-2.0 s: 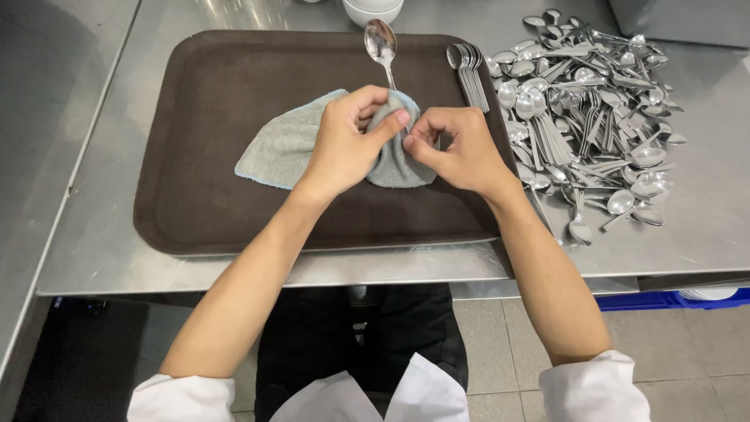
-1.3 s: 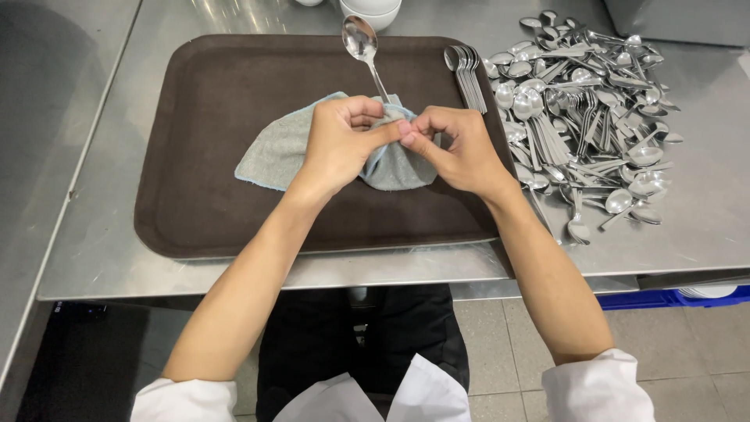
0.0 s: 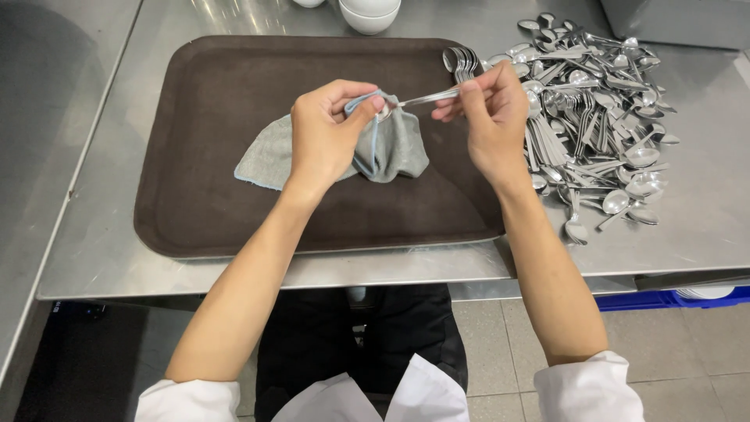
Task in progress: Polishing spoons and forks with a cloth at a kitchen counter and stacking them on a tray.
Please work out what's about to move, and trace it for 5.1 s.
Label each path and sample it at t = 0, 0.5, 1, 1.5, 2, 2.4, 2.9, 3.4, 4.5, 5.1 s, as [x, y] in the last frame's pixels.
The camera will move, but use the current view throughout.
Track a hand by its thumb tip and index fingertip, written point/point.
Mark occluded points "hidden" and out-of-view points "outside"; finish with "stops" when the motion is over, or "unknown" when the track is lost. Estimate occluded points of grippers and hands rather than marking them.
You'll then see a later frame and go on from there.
grey cloth with blue trim: [357, 143] [353, 143] [353, 141] [351, 145] [348, 139] [350, 146] [353, 144] [351, 142] [342, 138] [310, 142]
small steel spoon: [410, 103] [414, 109] [402, 107] [405, 107] [391, 100] [402, 113] [400, 105] [397, 107] [368, 114] [383, 89]
left hand: [380, 100]/[379, 93] [383, 122]/[397, 101] [373, 105]/[369, 84] [391, 115]/[367, 129] [369, 83]/[318, 123] [390, 114]/[381, 109] [376, 105]/[383, 91] [384, 106]/[371, 84] [360, 80]/[352, 83] [384, 103]/[393, 108]
right hand: [466, 79]/[470, 91] [469, 77]/[473, 89] [446, 91]/[453, 103] [451, 87]/[458, 96] [441, 96]/[446, 113] [444, 94]/[455, 111] [446, 88]/[453, 104] [443, 90]/[452, 105] [411, 141]/[412, 145] [390, 150]/[397, 156]

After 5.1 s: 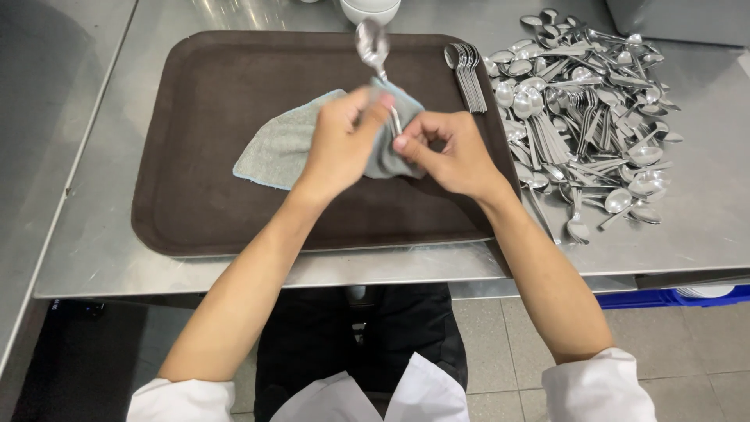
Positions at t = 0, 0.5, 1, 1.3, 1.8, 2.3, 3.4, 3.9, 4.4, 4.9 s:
grey cloth with blue trim: [311, 138] [305, 140] [346, 135] [350, 134] [321, 139] [312, 141] [345, 134] [359, 141] stops
small steel spoon: [386, 84] [375, 83] [370, 116] [381, 122] [426, 119] [407, 111] [379, 108] [459, 79] stops
left hand: [386, 99]/[395, 104] [397, 116]/[387, 109] [366, 77]/[363, 80] [375, 88]/[364, 81] [405, 139]/[405, 142] [391, 110]/[374, 128] [346, 69]/[324, 115] [366, 87]/[329, 125] [372, 93]/[329, 126] [370, 96]/[353, 131]
right hand: [392, 146]/[398, 153] [398, 138]/[405, 144] [385, 174]/[396, 174] [394, 175]/[409, 182] [457, 88]/[458, 96] [447, 95]/[448, 99] [415, 124]/[415, 126] [464, 106]/[465, 110] [464, 102]/[469, 93] [462, 97]/[453, 92]

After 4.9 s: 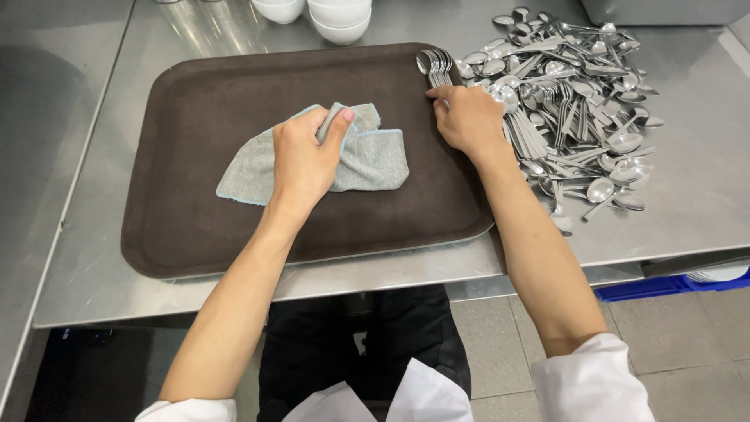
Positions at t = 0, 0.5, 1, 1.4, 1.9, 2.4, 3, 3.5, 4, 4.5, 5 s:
grey cloth with blue trim: [340, 155] [340, 154] [341, 154] [341, 154] [336, 151] [299, 154] [295, 154] [292, 154] [302, 153] [305, 153] [292, 154]
small steel spoon: hidden hidden hidden [542, 87] [411, 135] [394, 145] [392, 130] [391, 121] [390, 130] [387, 132] [389, 114]
left hand: [344, 109]/[331, 144] [341, 107]/[325, 152] [343, 106]/[325, 153] [343, 104]/[306, 142] [340, 85]/[365, 124] [378, 146]/[382, 135] [370, 138]/[367, 145] [366, 129]/[356, 147] [380, 151]/[378, 148] [380, 143]/[388, 140] [362, 115]/[344, 154]
right hand: [440, 101]/[432, 97] [501, 126]/[517, 113] [518, 131]/[524, 117] [530, 94]/[534, 102] [416, 136]/[407, 132] [390, 148]/[388, 137] [394, 131]/[401, 117] [418, 106]/[419, 92] [411, 107]/[415, 89] [411, 110]/[411, 100] [430, 93]/[430, 88]

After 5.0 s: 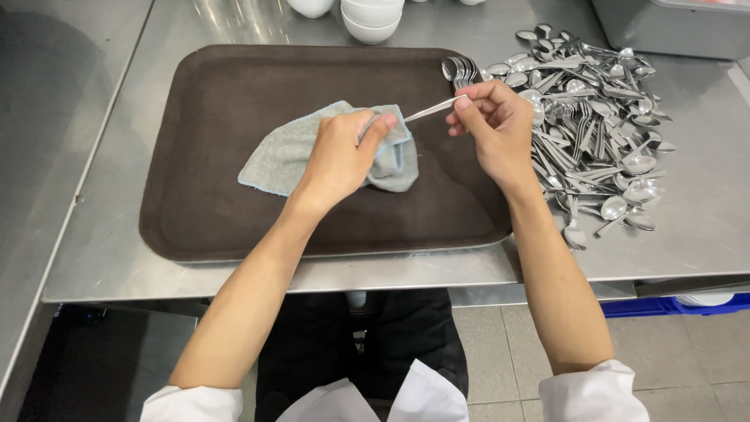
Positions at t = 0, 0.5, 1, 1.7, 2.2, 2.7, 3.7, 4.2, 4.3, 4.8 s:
small steel spoon: [415, 116] [417, 127] [415, 123] [413, 140] [416, 150] [392, 176] [425, 139] [422, 134] [420, 130] [415, 130]
left hand: [389, 115]/[368, 151] [395, 132]/[387, 143] [398, 122]/[406, 127] [412, 151]/[411, 147] [405, 170]/[406, 162] [409, 156]/[400, 130] [407, 158]/[408, 145] [405, 148]/[402, 155] [403, 146]/[400, 151] [405, 152]/[406, 133]
right hand: [457, 99]/[457, 94] [460, 102]/[463, 100] [458, 105]/[467, 104] [427, 131]/[434, 116] [433, 129]/[434, 117] [420, 151]/[413, 135] [464, 109]/[467, 84] [466, 105]/[461, 89] [456, 109]/[455, 86] [446, 105]/[442, 89]

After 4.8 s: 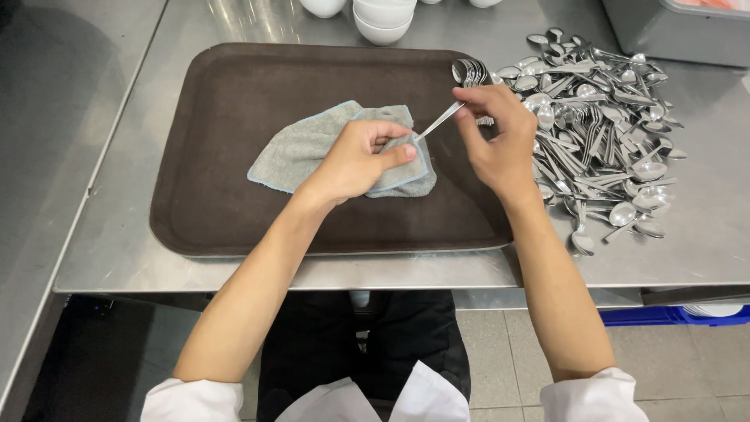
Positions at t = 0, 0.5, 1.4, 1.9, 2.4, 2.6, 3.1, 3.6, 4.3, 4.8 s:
grey cloth with blue trim: [334, 148] [329, 147] [327, 148] [337, 147] [362, 143] [362, 143] [360, 141] [326, 143] [322, 146] [330, 147]
small steel spoon: [427, 131] [416, 127] [431, 123] [398, 171] [404, 117] [389, 134] [384, 140] [390, 125] [392, 108] [392, 93]
left hand: [416, 153]/[417, 134] [401, 134]/[407, 125] [408, 137]/[405, 144] [421, 147]/[424, 157] [374, 101]/[375, 97] [361, 89]/[370, 96] [347, 85]/[379, 88] [387, 88]/[392, 131] [406, 111]/[398, 107] [420, 136]/[411, 135]
right hand: [458, 107]/[454, 91] [449, 114]/[450, 114] [475, 95]/[468, 94] [428, 142]/[427, 146] [450, 129]/[450, 132] [416, 165]/[419, 176] [407, 183]/[407, 179] [411, 173]/[406, 160] [415, 153]/[415, 149] [410, 153]/[417, 154]

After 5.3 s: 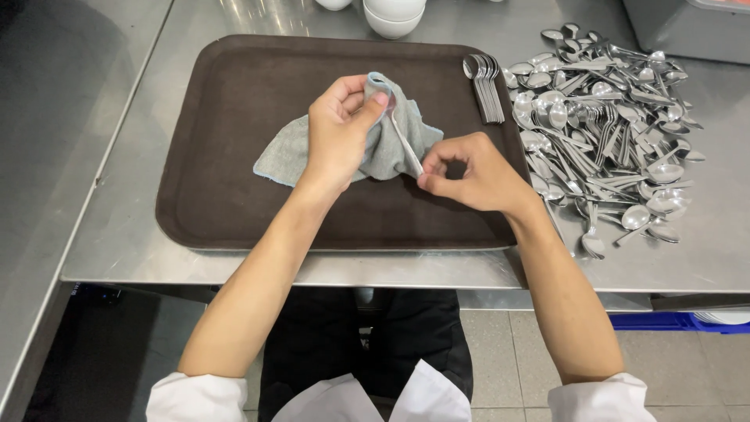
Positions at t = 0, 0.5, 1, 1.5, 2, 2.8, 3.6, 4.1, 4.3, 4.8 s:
grey cloth with blue trim: [366, 138] [371, 142] [374, 145] [376, 144] [376, 147] [382, 147] [372, 145] [328, 144] [334, 146] [339, 148]
small steel spoon: [400, 134] [424, 111] [476, 94] [472, 89] stops
small steel spoon: hidden hidden hidden hidden hidden hidden [531, 79] [431, 128] stops
left hand: [385, 94]/[382, 82] [373, 91]/[374, 94] [379, 100]/[380, 101] [382, 102]/[383, 102] [386, 106]/[385, 105] [392, 105]/[388, 111] [371, 93]/[366, 125] [409, 117]/[419, 116] [417, 136]/[419, 114] [412, 137]/[426, 123]
right hand: [420, 179]/[427, 185] [454, 141]/[451, 132] [492, 128]/[491, 109] [483, 121]/[473, 107] [481, 122]/[475, 103] [537, 140]/[557, 129] [542, 87]/[535, 91] [434, 127]/[440, 126] [432, 131]/[439, 129] [441, 130]/[447, 128]

